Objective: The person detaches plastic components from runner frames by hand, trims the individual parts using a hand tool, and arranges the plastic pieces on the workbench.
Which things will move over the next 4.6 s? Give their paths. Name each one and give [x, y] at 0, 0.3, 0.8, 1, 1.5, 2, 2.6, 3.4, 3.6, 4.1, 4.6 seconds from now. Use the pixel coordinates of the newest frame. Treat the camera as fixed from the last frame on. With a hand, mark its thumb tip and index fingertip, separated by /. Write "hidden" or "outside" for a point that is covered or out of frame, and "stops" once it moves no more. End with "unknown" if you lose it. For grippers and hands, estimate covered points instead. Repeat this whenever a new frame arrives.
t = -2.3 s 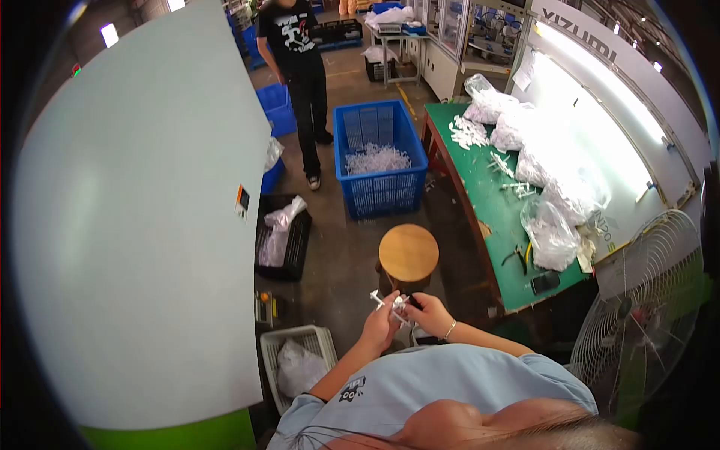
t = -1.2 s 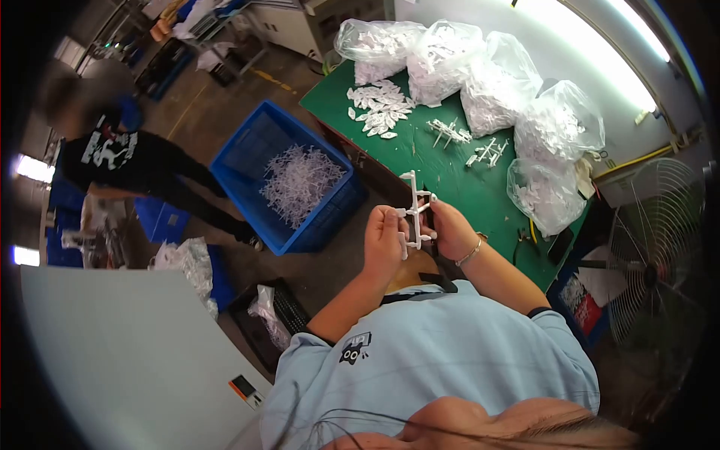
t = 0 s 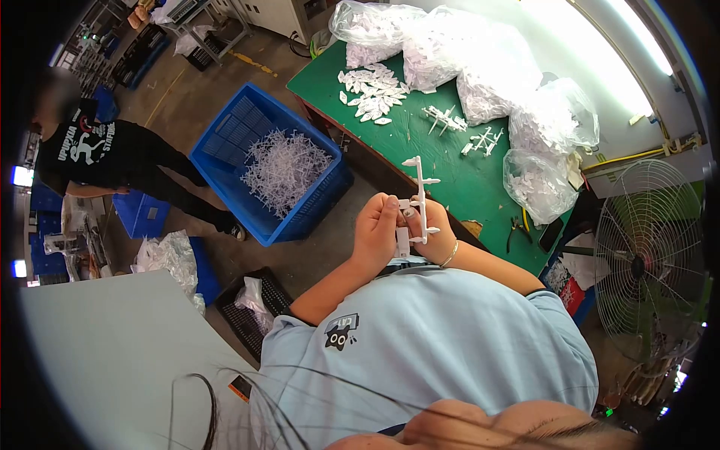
white plastic runner frame: [422, 198] [420, 200] [423, 208] [427, 211] [437, 213] [420, 198] [402, 195] [413, 209] [418, 209] [479, 188] [489, 180]
black-handled trimming knife: hidden hidden hidden hidden hidden [443, 214] [422, 254] [461, 236] [469, 233] [485, 224] hidden
rectangular white plastic part: [403, 241] [402, 244] [409, 256] [418, 258] [436, 264] [423, 255] [402, 256] [410, 268] [413, 267] [479, 217] [500, 188]
small white plastic part: [404, 205] [404, 208] [410, 219] [419, 222] [435, 227] hidden hidden hidden hidden hidden hidden
left hand: [390, 198]/[394, 219] [391, 202]/[395, 221] [399, 214]/[404, 230] [408, 216]/[415, 231] [425, 219]/[434, 236] [408, 211]/[415, 231] [380, 211]/[394, 232] [399, 221]/[408, 242] [405, 222]/[412, 243] [481, 183]/[483, 196] [495, 164]/[498, 174]
right hand: [406, 210]/[401, 220] [405, 213]/[399, 222] [410, 223]/[401, 233] [420, 225]/[412, 232] [438, 232]/[429, 239] [445, 219]/[435, 230] [405, 280]/[419, 261] [405, 288]/[413, 275] [408, 288]/[414, 274] [475, 229]/[477, 232] [503, 194]/[501, 202]

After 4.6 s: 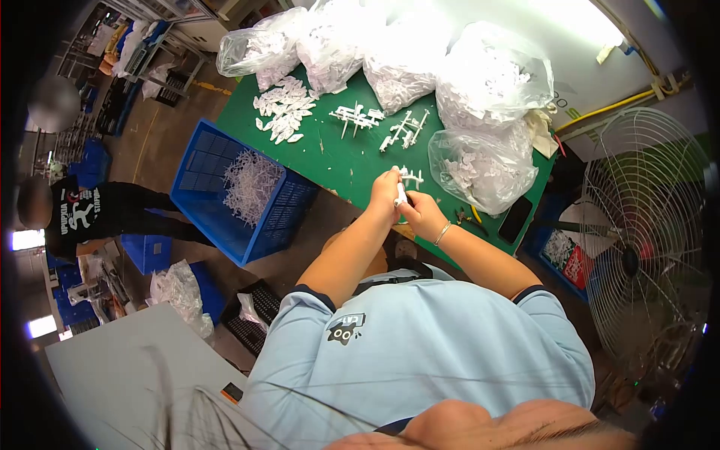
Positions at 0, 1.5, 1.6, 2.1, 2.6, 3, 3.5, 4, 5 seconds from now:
white plastic runner frame: [411, 178] [405, 163] [405, 163] [405, 163] [405, 163] [395, 158] [401, 164] [393, 158] [233, 181]
black-handled trimming knife: hidden hidden hidden hidden hidden [397, 165] [406, 169] [403, 161] [373, 114]
rectangular white plastic part: [401, 195] [460, 130] hidden hidden hidden hidden hidden hidden hidden
small white plastic part: hidden [337, 223] [337, 224] [356, 223] [465, 160] hidden hidden hidden hidden
left hand: [395, 165]/[399, 177] [334, 218]/[341, 221] [333, 217]/[338, 221] [322, 227]/[327, 221] [197, 410]/[190, 399] [228, 426]/[231, 412] [347, 377]/[350, 365] [282, 348]/[297, 346] [227, 168]/[231, 166]
right hand: [398, 205]/[404, 211] [450, 131]/[453, 133] [384, 198]/[388, 193] [359, 224]/[365, 226] [457, 163]/[463, 167] [406, 169]/[406, 159] [412, 171]/[412, 164] [400, 168]/[402, 156] [250, 158]/[256, 150]

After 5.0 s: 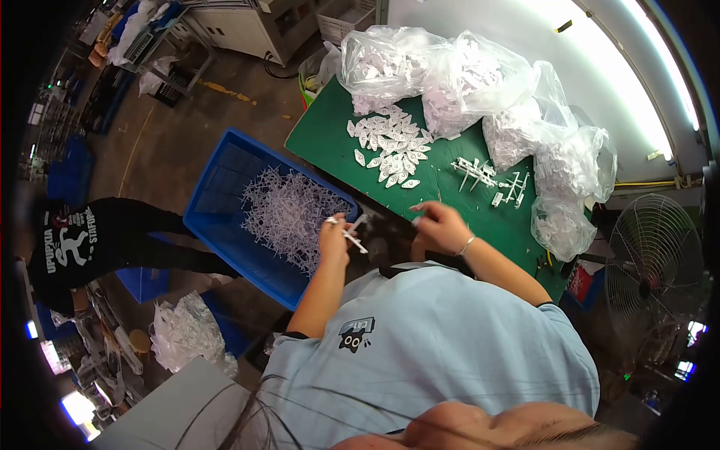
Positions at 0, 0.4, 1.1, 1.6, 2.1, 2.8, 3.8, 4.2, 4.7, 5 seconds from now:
white plastic runner frame: [475, 172] [471, 169] [488, 159] [495, 165] hidden hidden [520, 190] [540, 192] [526, 193] [519, 187]
white plastic runner frame: [512, 189] [512, 189] hidden hidden hidden hidden hidden hidden [545, 198] [534, 200]
black-handled trimming knife: [503, 179] [490, 160] [513, 165] hidden hidden hidden hidden [543, 227] [531, 235] [528, 227]
rectangular white plastic part: hidden hidden hidden hidden hidden hidden hidden [529, 215] [516, 224] [510, 216]
left hand: [341, 219]/[342, 215] [313, 238]/[313, 243] [354, 204]/[357, 204] [387, 205]/[389, 208] [361, 212]/[365, 214] [375, 212]/[378, 214] [466, 260]/[465, 258] [517, 209]/[505, 187] [526, 202]/[522, 199] [519, 198]/[516, 197]
right hand: [418, 223]/[416, 212] [483, 159]/[489, 163] [501, 163]/[499, 166] [508, 174]/[508, 171] [518, 168]/[520, 166] [522, 174]/[521, 168] [535, 188]/[534, 188] [549, 196]/[547, 194] [540, 199]/[530, 194] [541, 187]/[527, 186]

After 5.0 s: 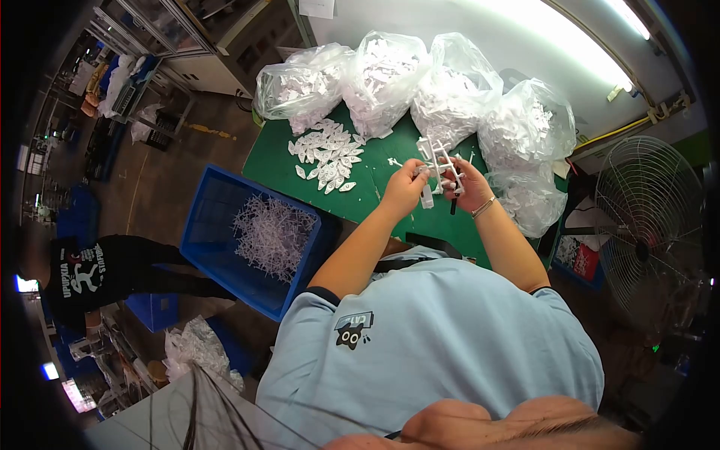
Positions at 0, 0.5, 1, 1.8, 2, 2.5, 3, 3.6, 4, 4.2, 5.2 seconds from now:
white plastic runner frame: [434, 164] [402, 164] [390, 176] [380, 200] [386, 204] [393, 205] [378, 201] [376, 191] [373, 167] [364, 172] [336, 206]
black-handled trimming knife: [453, 205] [429, 192] [400, 177] hidden hidden hidden hidden hidden hidden hidden hidden
rectangular white plastic part: [426, 197] [396, 199] [377, 218] [367, 246] [371, 250] [375, 252] [368, 247] [366, 235] [368, 204] [359, 209] [334, 246]
left hand: [430, 175]/[429, 175] [387, 168]/[391, 167] [362, 181]/[370, 184] [348, 204]/[358, 219] [351, 208]/[361, 223] [361, 208]/[371, 224] [353, 205]/[363, 218] [349, 194]/[362, 203] [351, 172]/[360, 184] [340, 180]/[349, 194] [314, 210]/[325, 227]
right hand: [458, 158]/[443, 162] [463, 151]/[458, 154] [394, 189]/[399, 192] [362, 214]/[365, 220] [364, 217]/[370, 221] [372, 216]/[378, 220] [364, 211]/[368, 218] [359, 207]/[358, 215] [379, 192]/[380, 200] [367, 212]/[367, 213] [333, 267]/[344, 254]

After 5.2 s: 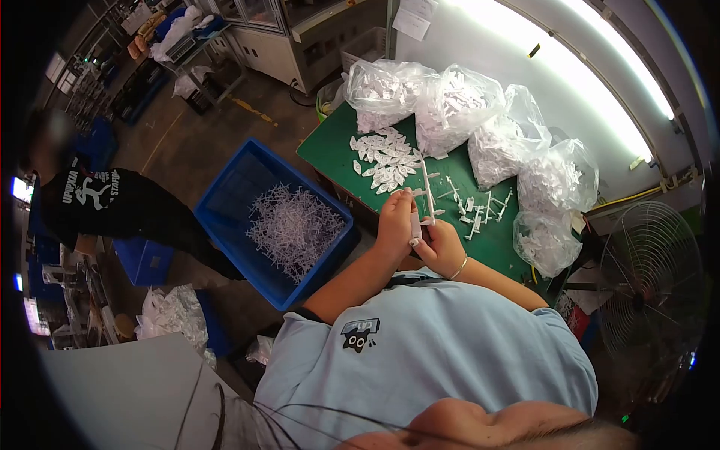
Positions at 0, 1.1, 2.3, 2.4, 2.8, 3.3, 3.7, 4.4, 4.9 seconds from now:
white plastic runner frame: [428, 190] [283, 231] [263, 209] [265, 206] [277, 202] [269, 217] [261, 227] hidden hidden
black-handled trimming knife: hidden [288, 249] [276, 229] [278, 229] hidden hidden hidden [275, 218] [402, 243]
rectangular white plastic part: [415, 226] [284, 251] [268, 234] [269, 234] [276, 232] [268, 241] [260, 250] [264, 228] [329, 223]
small white plastic part: hidden hidden hidden hidden hidden hidden hidden [255, 214] [334, 196]
left hand: [405, 190]/[411, 207] [276, 238]/[281, 244] [255, 219]/[261, 225] [256, 216]/[262, 223] [264, 208]/[270, 218] [261, 222]/[265, 230] [254, 236]/[258, 242] [250, 216]/[256, 220] [324, 190]/[329, 201]
right hand: [411, 244]/[421, 236] [281, 257]/[299, 257] [268, 245]/[285, 239] [269, 245]/[285, 237] [277, 245]/[289, 234] [263, 250]/[279, 244] [253, 258]/[269, 255] [266, 232]/[277, 227] [334, 196]/[337, 191]

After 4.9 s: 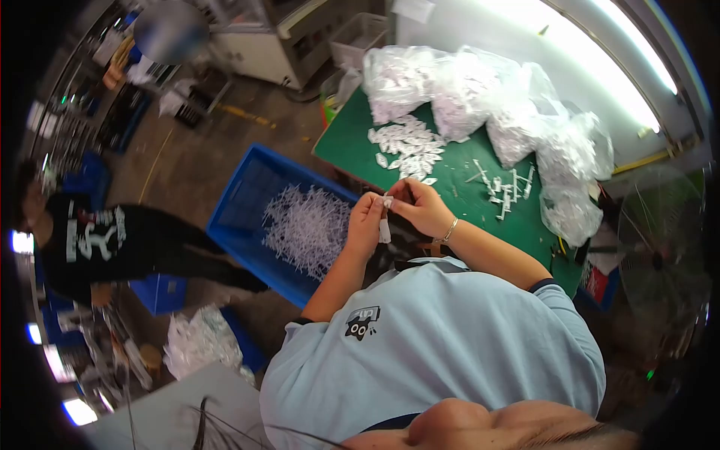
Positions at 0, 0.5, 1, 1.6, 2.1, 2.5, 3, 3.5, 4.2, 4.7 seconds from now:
white plastic runner frame: [514, 187] [514, 187] [514, 187] [514, 187] [511, 189] [519, 175] [528, 158] [454, 205] [454, 196] [433, 198]
black-handled trimming knife: [454, 237] [545, 238] [521, 224] [603, 185] hidden hidden hidden hidden [473, 206] hidden
rectangular white plastic part: [385, 231] [445, 224] [502, 234] [610, 156] hidden hidden hidden hidden hidden hidden
small white plastic part: [387, 201] [553, 204] hidden hidden hidden hidden hidden hidden hidden hidden
left hand: [373, 196]/[380, 208] [442, 199]/[449, 211] [491, 208]/[495, 218] [473, 216]/[476, 222] [433, 228]/[439, 233] [411, 243]/[417, 247] [414, 231]/[419, 234] [434, 211]/[441, 215] [436, 213]/[438, 212] [428, 207]/[433, 208]
right hand: [390, 203]/[390, 197] [556, 208]/[555, 210] [517, 235]/[514, 230] [615, 155]/[610, 159] [523, 184]/[528, 177] [524, 179]/[525, 175] [530, 160]/[531, 154] [460, 211]/[452, 189] [465, 209]/[465, 191] [465, 214]/[463, 208]

